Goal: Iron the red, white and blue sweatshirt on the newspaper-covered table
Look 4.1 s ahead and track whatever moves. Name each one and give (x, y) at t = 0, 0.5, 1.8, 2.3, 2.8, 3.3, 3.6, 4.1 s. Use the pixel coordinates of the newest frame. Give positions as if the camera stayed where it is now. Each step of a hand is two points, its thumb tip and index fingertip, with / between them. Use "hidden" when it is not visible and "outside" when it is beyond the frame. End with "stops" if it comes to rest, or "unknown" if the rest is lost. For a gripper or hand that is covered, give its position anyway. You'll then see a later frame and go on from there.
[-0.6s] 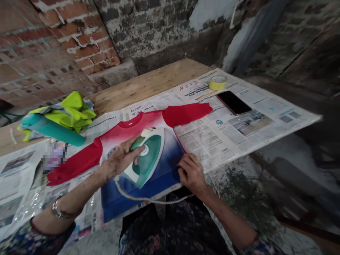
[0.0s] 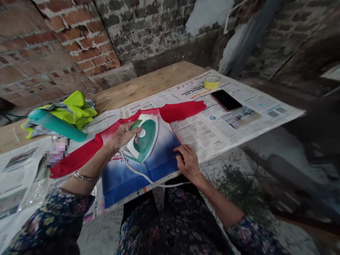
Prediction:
teal and white iron: (142, 137) (146, 168) (133, 172) (113, 160) (125, 131) (109, 157) (95, 181) (113, 179)
left hand: (143, 129)/(139, 132) (148, 162)/(147, 162) (132, 167)/(129, 166) (114, 152)/(109, 157) (125, 123)/(123, 127) unknown
right hand: (179, 155)/(171, 154) (173, 128)/(164, 127) (165, 118)/(158, 115) (158, 124)/(156, 122) (144, 131)/(146, 123) stops

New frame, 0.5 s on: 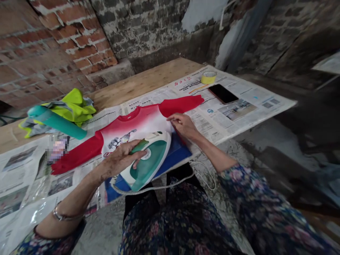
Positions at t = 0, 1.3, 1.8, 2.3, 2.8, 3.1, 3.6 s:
teal and white iron: (147, 159) (135, 164) (114, 153) (125, 127) (111, 151) (97, 174) (115, 171)
left hand: (149, 153)/(147, 154) (133, 159)/(130, 159) (115, 145)/(110, 151) (124, 119)/(122, 122) unknown
right hand: (171, 123)/(163, 123) (164, 115)/(157, 112) (156, 120)/(155, 119) (144, 128)/(145, 120) stops

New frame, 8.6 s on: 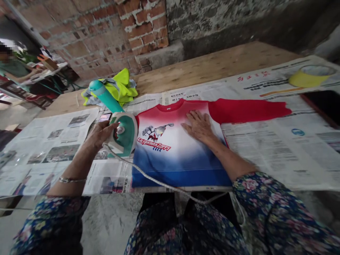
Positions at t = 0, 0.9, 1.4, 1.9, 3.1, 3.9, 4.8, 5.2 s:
teal and white iron: (122, 134) (126, 125) (157, 126) (166, 123) (210, 132) (159, 169) (249, 124) (224, 118)
left hand: (118, 126)/(116, 130) (127, 115)/(125, 117) (158, 108)/(154, 113) (157, 109)/(157, 110) (140, 171)/(145, 165) (124, 176)/(121, 165) (139, 167)/(144, 166) (169, 124)/(169, 118)
right hand: (182, 123)/(183, 115) (182, 123)/(183, 115) (182, 121)/(184, 111) (179, 113)/(179, 108) (209, 129)/(208, 124) (149, 170)/(154, 155) (230, 114)/(242, 103) (213, 105)/(217, 97)

